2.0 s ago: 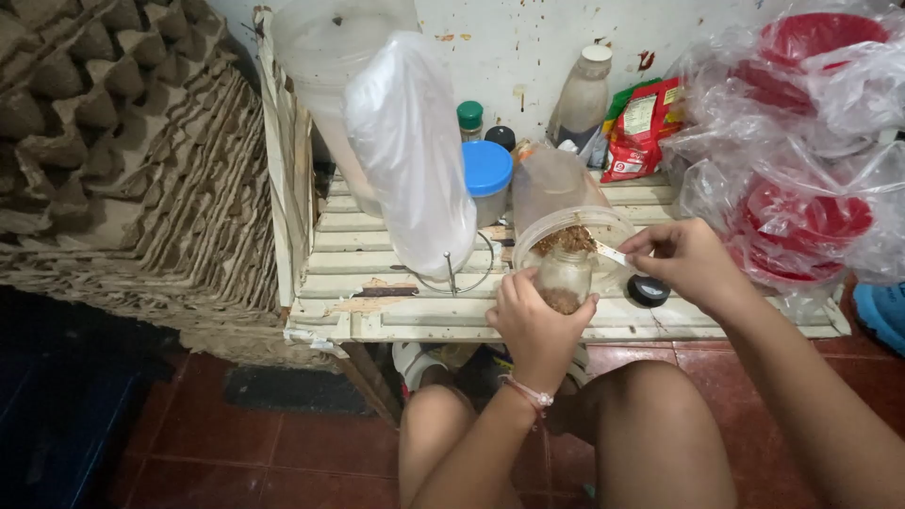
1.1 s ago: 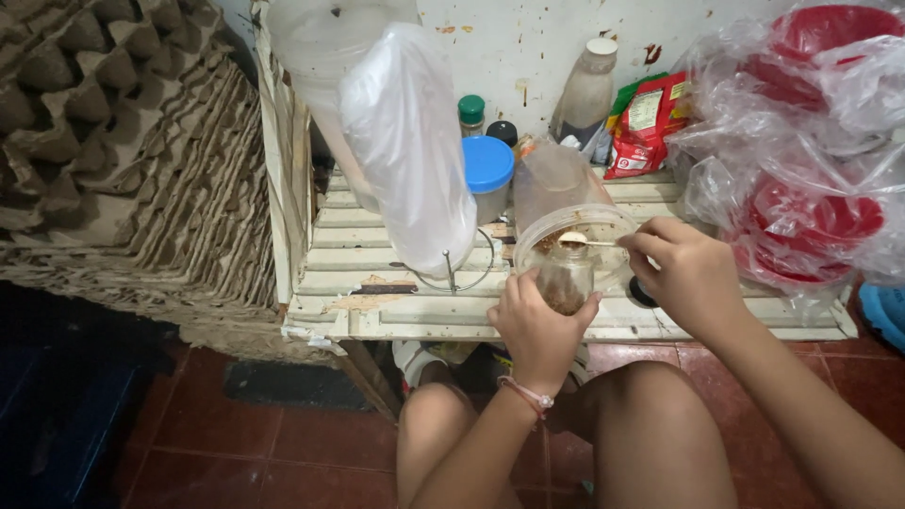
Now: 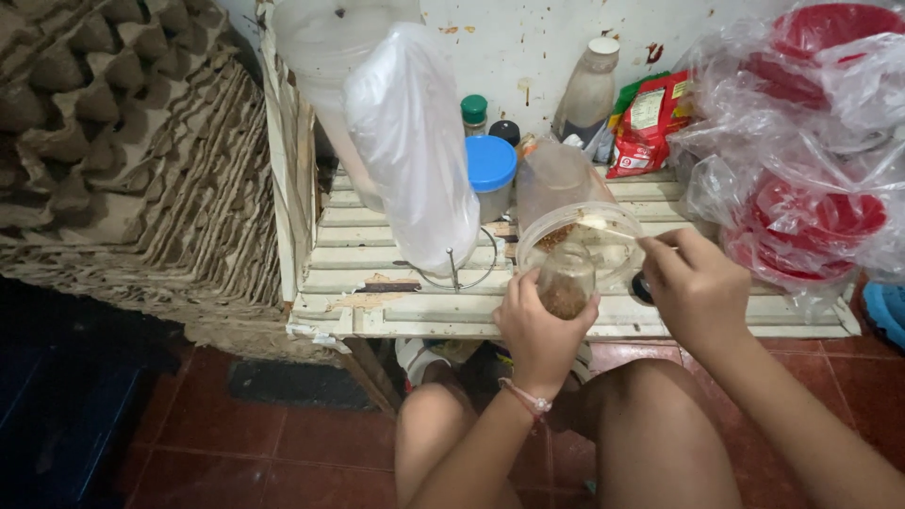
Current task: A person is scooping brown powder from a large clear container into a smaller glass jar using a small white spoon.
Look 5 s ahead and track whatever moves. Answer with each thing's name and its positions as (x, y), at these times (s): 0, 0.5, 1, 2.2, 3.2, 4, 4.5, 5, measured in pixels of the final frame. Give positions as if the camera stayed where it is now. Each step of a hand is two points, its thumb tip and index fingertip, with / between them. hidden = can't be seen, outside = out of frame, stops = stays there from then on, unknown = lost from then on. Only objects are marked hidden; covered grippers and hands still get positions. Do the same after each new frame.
small glass jar: (564, 284) (526, 300) (511, 292) (562, 273) (563, 267) (548, 284) (498, 292) (495, 288)
small white spoon: (608, 230) (580, 238) hidden (601, 252) (587, 241) (591, 262) (555, 236) hidden
left hand: (595, 298)/(544, 273) (552, 320)/(501, 283) (536, 317)/(487, 278) (580, 308)/(538, 268) (582, 290)/(536, 252) (571, 309)/(525, 263) (520, 315)/(476, 278) (518, 315)/(472, 277)
right hand: (657, 243)/(643, 237) (606, 263)/(603, 263) (565, 248)/(566, 241) (621, 270)/(611, 255) (635, 262)/(616, 255) (627, 289)/(622, 286) (568, 272)/(570, 274) (539, 225)/(544, 232)

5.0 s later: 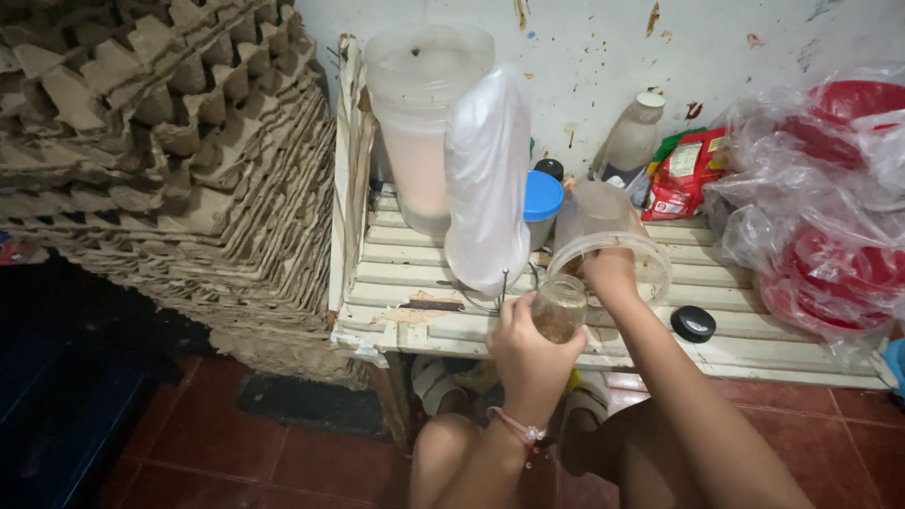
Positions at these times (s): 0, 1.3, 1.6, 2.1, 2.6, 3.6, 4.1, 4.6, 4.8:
small glass jar: (559, 308) (607, 298) (610, 293) (607, 290) (606, 300) (552, 318) (553, 319) (555, 321) (564, 321)
left hand: (580, 335)/(537, 296) (627, 323)/(583, 286) (628, 316)/(584, 277) (625, 314)/(584, 277) (627, 322)/(582, 281) (570, 340)/(529, 307) (568, 339)/(530, 307) (573, 342)/(532, 305) (582, 342)/(540, 305)
right hand: (583, 257)/(587, 265) (663, 301)/(653, 291) (669, 295)/(656, 284) (679, 297)/(657, 284) (681, 295)/(669, 284) (589, 267)/(584, 258) (614, 263)/(611, 261) (597, 259)/(597, 258) (582, 258)/(580, 264)

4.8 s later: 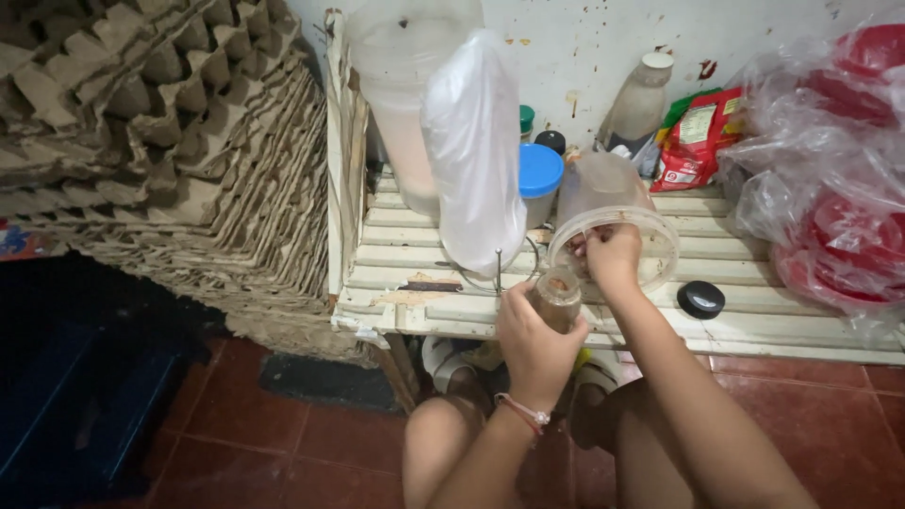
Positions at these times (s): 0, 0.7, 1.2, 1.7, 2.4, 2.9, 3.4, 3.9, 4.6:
small glass jar: (556, 300) (598, 285) (622, 280) (634, 270) (628, 264) (601, 277) (569, 292) (548, 288) (581, 290)
small white spoon: hidden (631, 252) (657, 253) (671, 250) (659, 237) (646, 263) (624, 230) (620, 236) (615, 246)
left hand: (575, 321)/(531, 284) (618, 311)/(571, 272) (645, 305)/(597, 264) (658, 296)/(611, 254) (651, 285)/(604, 245) (628, 294)/(578, 254) (591, 306)/(546, 271) (570, 303)/(526, 269) (600, 315)/(557, 274)
right hand: (582, 233)/(580, 240) (651, 268)/(645, 262) (680, 273)/(676, 267) (700, 270)/(691, 256) (704, 262)/(678, 254) (669, 274)/(658, 273) (638, 265)/(627, 260) (583, 237)/(585, 236) (617, 260)/(629, 251)

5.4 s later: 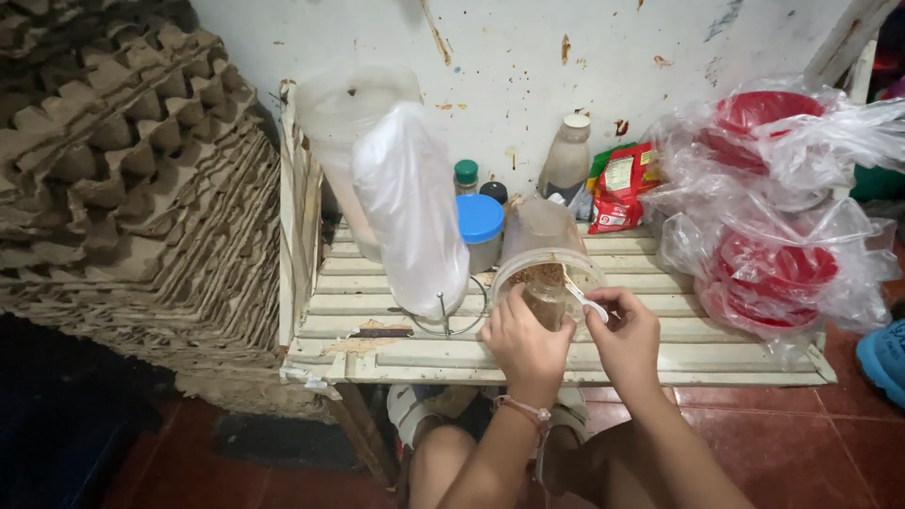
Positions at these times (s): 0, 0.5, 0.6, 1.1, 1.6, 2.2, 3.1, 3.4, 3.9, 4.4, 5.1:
small glass jar: (546, 297) (540, 298) (539, 295) (540, 305) (495, 318) (471, 329) (483, 326) (485, 326) (492, 327) (525, 332) (551, 308)
small white spoon: (574, 288) (560, 279) (566, 280) (570, 279) (553, 312) (522, 291) hidden hidden hidden (550, 282) (579, 285)
left hand: (564, 322)/(523, 284) (559, 319)/(512, 284) (559, 318)/(512, 284) (564, 324)/(515, 289) (525, 332)/(467, 313) (498, 344)/(446, 324) (507, 345)/(460, 325) (510, 342)/(464, 323) (514, 346)/(470, 325) (545, 353)/(508, 334) (571, 331)/(533, 308)
right hand: (586, 309)/(589, 295) (591, 304)/(578, 299) (595, 301)/(581, 299) (600, 303)/(589, 307) (581, 323)/(571, 312) (542, 303)/(534, 297) (536, 263)/(540, 266) (543, 266)/(549, 269) (543, 271)/(549, 267) (567, 290)/(574, 288) (599, 298)/(606, 293)

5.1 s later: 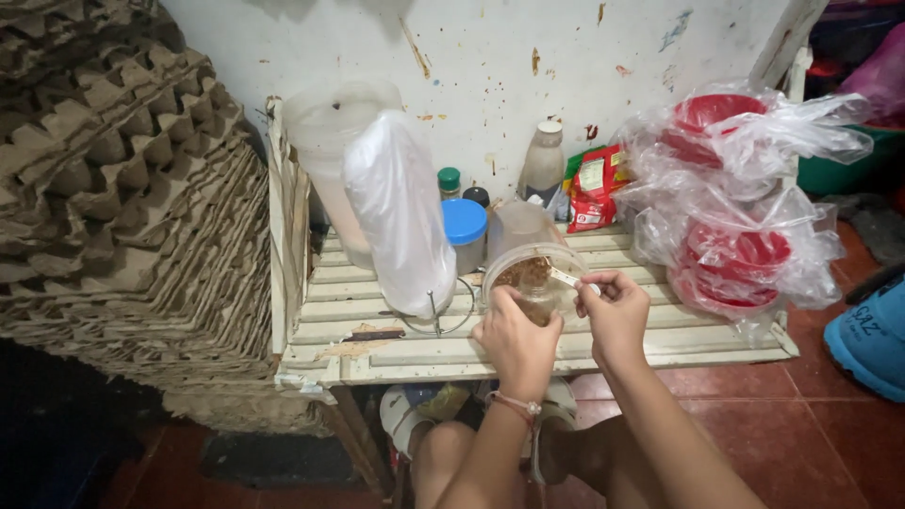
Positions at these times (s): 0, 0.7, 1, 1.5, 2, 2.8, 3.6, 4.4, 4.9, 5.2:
small glass jar: (534, 297) (533, 287) (530, 288) (527, 291) (523, 299) (472, 324) (471, 327) (474, 327) (508, 327) (537, 307)
small white spoon: (560, 276) (549, 269) (551, 268) (544, 275) (552, 270) (519, 304) (524, 284) (531, 280) (536, 277) (563, 282)
left hand: (555, 318)/(519, 297) (552, 306)/(518, 288) (550, 304)/(516, 291) (547, 306)/(514, 294) (549, 315)/(503, 301) (492, 338)/(451, 321) (492, 343)/(454, 311) (494, 346)/(456, 313) (526, 352)/(488, 313) (554, 331)/(516, 295)
right hand: (578, 287)/(585, 281) (581, 286)/(578, 281) (586, 285)/(579, 281) (577, 295)/(569, 298) (580, 286)/(571, 281) (539, 310)/(534, 306) (534, 288)/(531, 284) (515, 268)/(520, 263) (546, 288)/(551, 283) (576, 297)/(582, 289)

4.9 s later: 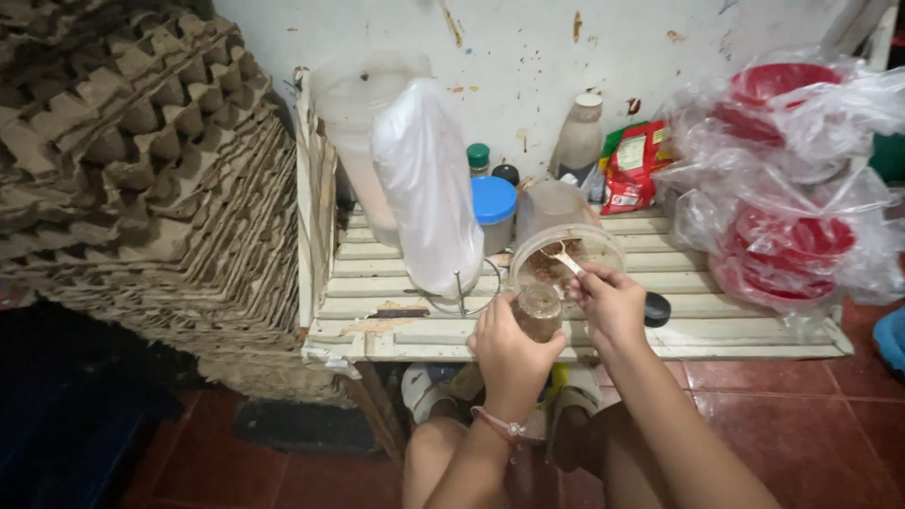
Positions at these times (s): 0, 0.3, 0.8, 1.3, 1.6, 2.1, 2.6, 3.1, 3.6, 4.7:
small glass jar: (537, 311) (568, 291) (581, 273) (581, 267) (579, 268) (563, 290) (516, 320) (500, 314) (529, 308) (571, 269)
small white spoon: (567, 260) (596, 266) (615, 259) (611, 251) (614, 250) (600, 257) (565, 251) (541, 251) (566, 261) (607, 262)
left hand: (555, 338)/(516, 297) (586, 317)/(547, 279) (599, 298)/(562, 261) (600, 293)/(560, 256) (598, 293)/(558, 256) (584, 313)/(545, 272) (531, 339)/(497, 299) (519, 330)/(485, 300) (550, 326)/(507, 294) (585, 293)/(546, 258)
right hand: (578, 272)/(583, 267) (610, 282)/(617, 274) (628, 273)/(632, 263) (634, 272)/(635, 263) (637, 272)/(634, 264) (620, 278)/(614, 276) (563, 250)/(572, 263) (541, 249)/(542, 257) (576, 274)/(576, 278) (623, 276)/(618, 281)

